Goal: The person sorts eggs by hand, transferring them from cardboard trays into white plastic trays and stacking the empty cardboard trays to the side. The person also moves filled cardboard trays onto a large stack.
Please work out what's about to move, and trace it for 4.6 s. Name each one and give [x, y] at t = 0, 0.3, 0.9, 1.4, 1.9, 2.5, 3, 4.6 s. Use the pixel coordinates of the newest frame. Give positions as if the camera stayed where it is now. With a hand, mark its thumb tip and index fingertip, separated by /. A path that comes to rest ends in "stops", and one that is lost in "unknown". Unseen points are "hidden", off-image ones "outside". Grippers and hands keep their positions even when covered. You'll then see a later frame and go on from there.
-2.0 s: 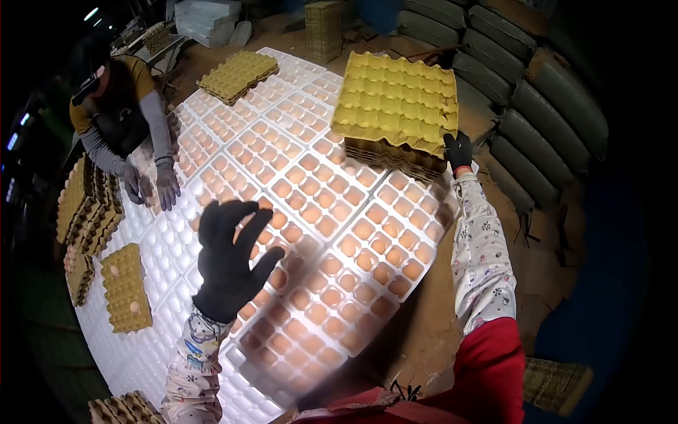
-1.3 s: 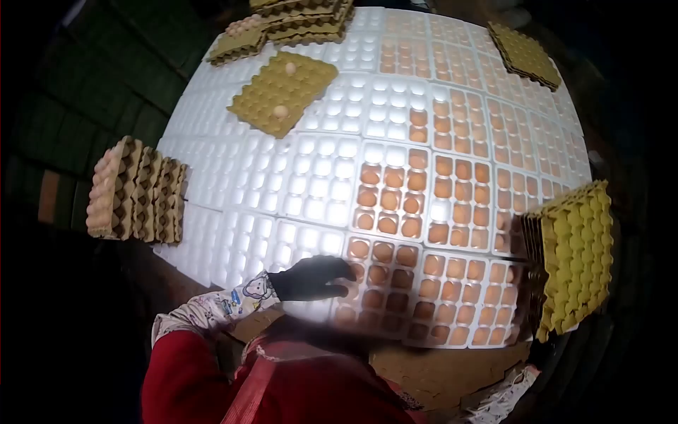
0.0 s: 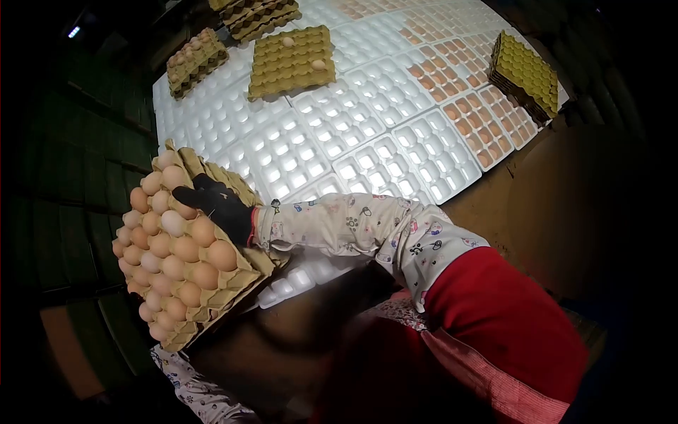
tan cardboard egg tray: [180, 249] [180, 237] [351, 152] [346, 164] stops
tan cardboard egg tray: [228, 238] [239, 266] [358, 163] hidden hidden hidden hidden hidden
handful of brown eggs: hidden hidden hidden [323, 211] [326, 228] [305, 219] [295, 193] [410, 48]
handful of brown eggs: hidden hidden hidden [375, 132] [363, 139] [356, 152] [339, 156] [437, 53]
left hand: [165, 307]/[162, 303] [136, 311]/[134, 303] [318, 200]/[310, 198] [331, 218]/[311, 210] [332, 228]/[324, 221] [313, 212]/[297, 204] [314, 200]/[302, 189] [412, 58]/[411, 47]
right hand: [183, 199]/[177, 198] [205, 160]/[198, 158] [396, 100]/[386, 104] [375, 130]/[369, 114] [369, 153]/[358, 142] [344, 157]/[346, 158] [338, 162]/[331, 149] [441, 55]/[436, 48]

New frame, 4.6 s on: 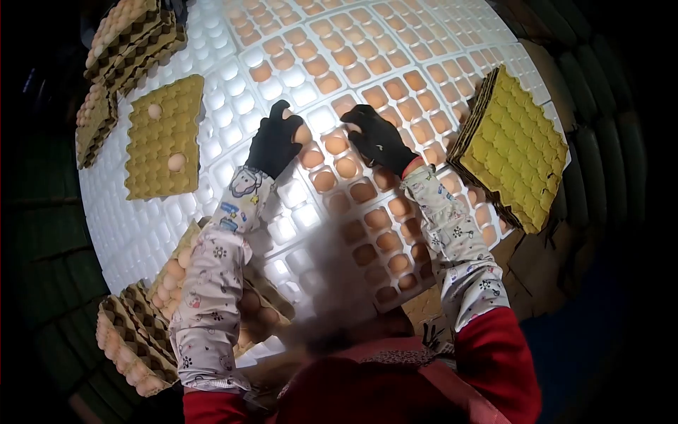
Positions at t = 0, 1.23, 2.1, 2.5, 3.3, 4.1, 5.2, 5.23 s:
olive cardboard tray with a few eggs: [164, 138] [158, 139] [388, 69] [393, 65] stops
handful of brown eggs: hidden hidden [212, 360] [216, 361] [211, 360] [183, 330] [165, 314] [165, 315]
handful of brown eggs: hidden hidden [204, 308] [204, 313] [169, 320] [255, 193] [205, 258] [202, 252]
left hand: [297, 148]/[297, 126] [162, 191]/[155, 184] [222, 367]/[208, 361] [227, 360]/[210, 354] [224, 362]/[209, 353] [193, 338]/[180, 323] [179, 322]/[162, 308] [179, 323]/[163, 308]
right hand: [354, 135]/[348, 119] [165, 130]/[168, 127] [426, 115]/[418, 104] [193, 335]/[190, 323] [165, 344]/[163, 335] [238, 218]/[248, 199] [203, 268]/[194, 246] [199, 265]/[191, 240]

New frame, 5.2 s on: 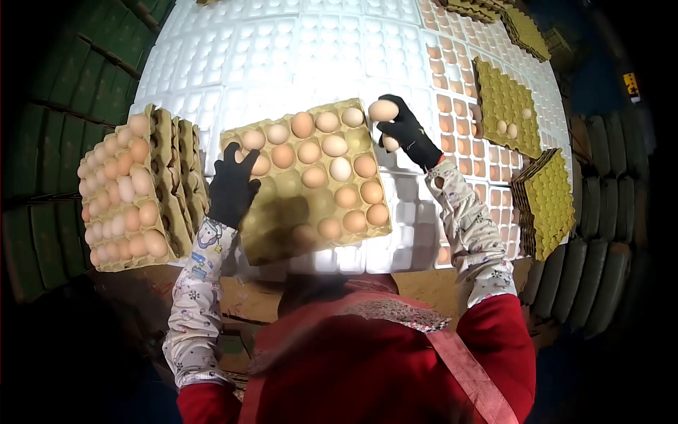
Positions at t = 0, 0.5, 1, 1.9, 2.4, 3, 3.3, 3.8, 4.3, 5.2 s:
handful of brown eggs: [248, 162] [239, 162] [416, 157] [415, 144] hidden hidden hidden hidden hidden hidden
handful of brown eggs: [386, 120] [351, 112] [456, 166] [436, 137] hidden hidden hidden hidden hidden hidden
handful of brown eggs: hidden hidden hidden [313, 150] [290, 138] [275, 152] [272, 127] [294, 112] [387, 110] [384, 102]
handful of brown eggs: hidden hidden hidden [340, 144] [352, 123] [324, 101] [299, 117] [419, 139] [407, 104] [414, 102]
left hand: [253, 182]/[254, 152] [247, 162]/[247, 150] [405, 155]/[414, 149] [325, 157]/[325, 147] [299, 149]/[292, 135] [283, 162]/[275, 140] [273, 142]/[272, 125] [313, 118]/[309, 99] [391, 118]/[395, 106] [346, 178]/[342, 167]
right hand: [376, 127]/[373, 106] [355, 119]/[354, 111] [448, 175]/[449, 158] [336, 153]/[342, 147] [351, 137]/[349, 128] [311, 112]/[307, 93] [299, 121]/[301, 112] [425, 132]/[402, 130] [409, 113]/[401, 100] [377, 170]/[373, 156]

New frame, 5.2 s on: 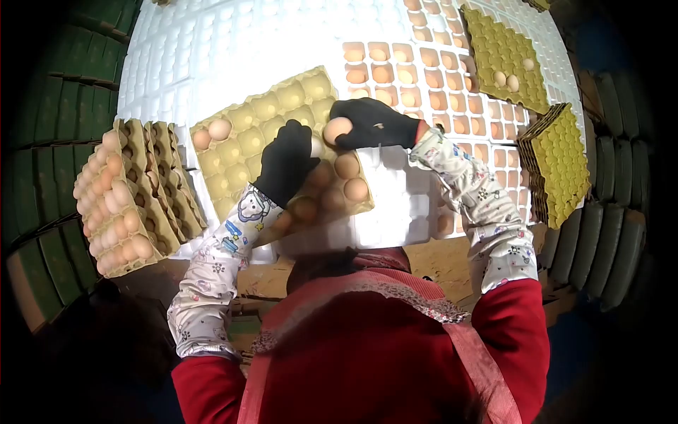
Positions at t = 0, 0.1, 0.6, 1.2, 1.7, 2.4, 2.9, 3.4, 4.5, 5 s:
handful of brown and pale eggs: [314, 146] [312, 148] [285, 158] [212, 128] [262, 70] [367, 18] hidden hidden hidden hidden
handful of brown eggs: [338, 130] [355, 128] [340, 164] [321, 185] [395, 95] [399, 18] hidden hidden hidden hidden
handful of brown eggs: hidden hidden hidden hidden hidden hidden [201, 129] [199, 143] [265, 236] [391, 249]
handful of brown eggs: hidden hidden hidden hidden hidden hidden [344, 199] [352, 194] [296, 224] [439, 237]
left hand: [316, 153]/[308, 142] [315, 153]/[307, 140] [288, 175]/[281, 150] [220, 142]/[214, 124] [240, 51]/[280, 48] [362, 28]/[366, 16] [212, 123]/[203, 105] [203, 152]/[197, 139] [253, 244]/[267, 213] [390, 272]/[399, 255]
right hand: [342, 141]/[337, 126] [353, 148]/[342, 129] [347, 171]/[349, 161] [315, 181]/[312, 165] [382, 110]/[378, 77] [404, 22]/[396, 9] [409, 42]/[405, 37] [357, 206]/[355, 185] [303, 216]/[305, 207] [431, 243]/[432, 222]

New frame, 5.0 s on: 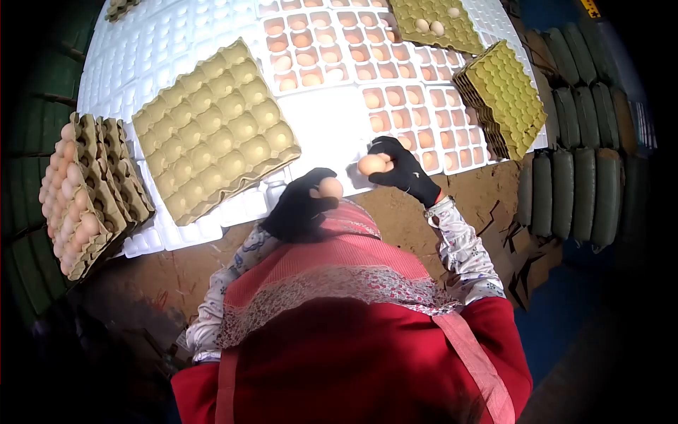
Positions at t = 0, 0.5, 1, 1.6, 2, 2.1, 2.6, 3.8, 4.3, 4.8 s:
tan cardboard egg tray: [214, 129] [214, 129] [224, 97] [510, 93] stops
tan cardboard egg tray: hidden hidden [220, 191] [218, 129] stops
handful of brown eggs: [375, 163] [360, 141] [411, 115] [411, 115] hidden hidden hidden hidden hidden hidden
handful of brown eggs: hidden hidden hidden hidden [195, 206] [193, 210] [163, 206] [150, 186] [165, 159] [179, 50]
handful of brown eggs: hidden hidden hidden hidden [271, 157] [272, 157] [273, 128] [206, 124] [216, 101] [272, 23]
left hand: [329, 210]/[333, 188] [316, 195]/[317, 182] [158, 211]/[150, 199] [202, 220]/[198, 200] [200, 215]/[195, 201] [200, 216]/[192, 200] [173, 195]/[170, 187] [158, 181]/[151, 169] [176, 175]/[168, 164] [181, 52]/[193, 45]
right hand: [370, 175]/[365, 153] [346, 132]/[343, 121] [322, 100]/[322, 78] [531, 134]/[544, 135] [301, 150]/[296, 134] [282, 163]/[278, 150] [274, 141]/[273, 125] [204, 141]/[208, 120] [199, 122]/[203, 102] [268, 31]/[266, 24]

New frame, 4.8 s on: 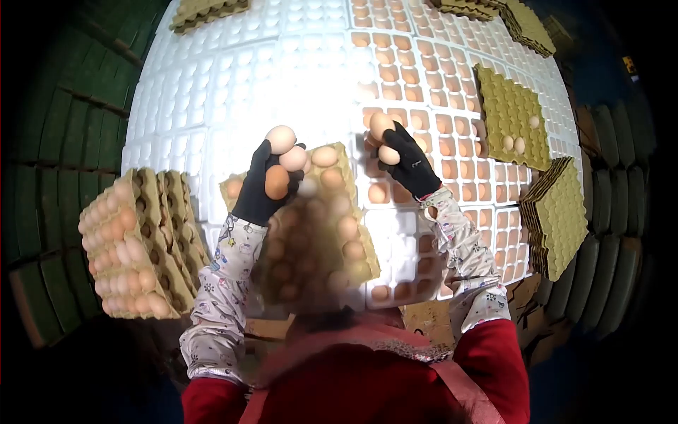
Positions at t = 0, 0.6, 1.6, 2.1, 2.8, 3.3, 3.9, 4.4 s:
tan cardboard egg tray: [302, 225] [302, 225] [305, 229] [470, 248] [478, 249] stops
handful of brown eggs: [283, 159] [313, 79] [307, 92] stops
handful of brown eggs: [385, 138] [344, 77] [341, 85] stops
handful of brown eggs: hidden hidden hidden hidden [463, 241] [463, 222] [462, 201] [446, 211]
handful of brown eggs: hidden hidden hidden hidden [480, 245] [479, 211] [481, 197] [485, 224]
left hand: [285, 161]/[298, 149] [307, 85]/[309, 67] [255, 260]/[242, 242] [449, 276]/[445, 253] [459, 254]/[471, 238] [460, 233]/[462, 221] [460, 215]/[464, 196] [450, 207]/[449, 199]
right hand: [381, 150]/[376, 133] [349, 77]/[347, 67] [371, 223]/[367, 224] [520, 251]/[511, 253] [483, 250]/[484, 241] [477, 219]/[476, 217] [473, 197]/[477, 190] [501, 218]/[485, 217]

